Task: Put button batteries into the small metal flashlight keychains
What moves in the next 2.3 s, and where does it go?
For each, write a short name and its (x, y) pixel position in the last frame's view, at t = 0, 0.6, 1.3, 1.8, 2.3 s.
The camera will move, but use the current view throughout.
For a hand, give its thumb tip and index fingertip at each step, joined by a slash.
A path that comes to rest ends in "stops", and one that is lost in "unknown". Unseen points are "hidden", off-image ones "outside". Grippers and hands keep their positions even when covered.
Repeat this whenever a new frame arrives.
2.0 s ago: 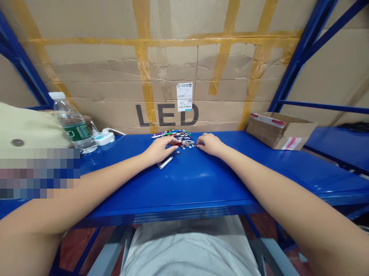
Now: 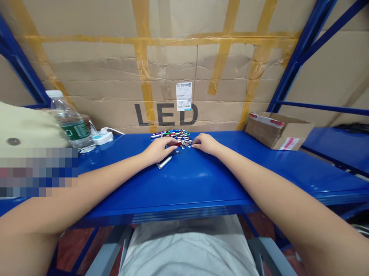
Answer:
right hand: (193, 146)/(193, 146) (189, 143)/(190, 145) (182, 142)/(183, 145) (193, 140)/(191, 141) (195, 143)/(191, 141)

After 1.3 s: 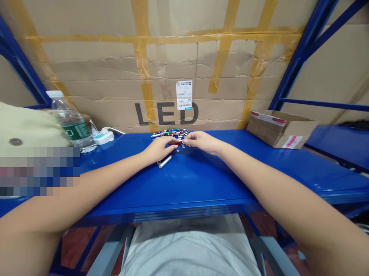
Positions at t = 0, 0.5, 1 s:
right hand: (182, 142)/(184, 144) (194, 139)/(192, 140) (196, 142)/(192, 141)

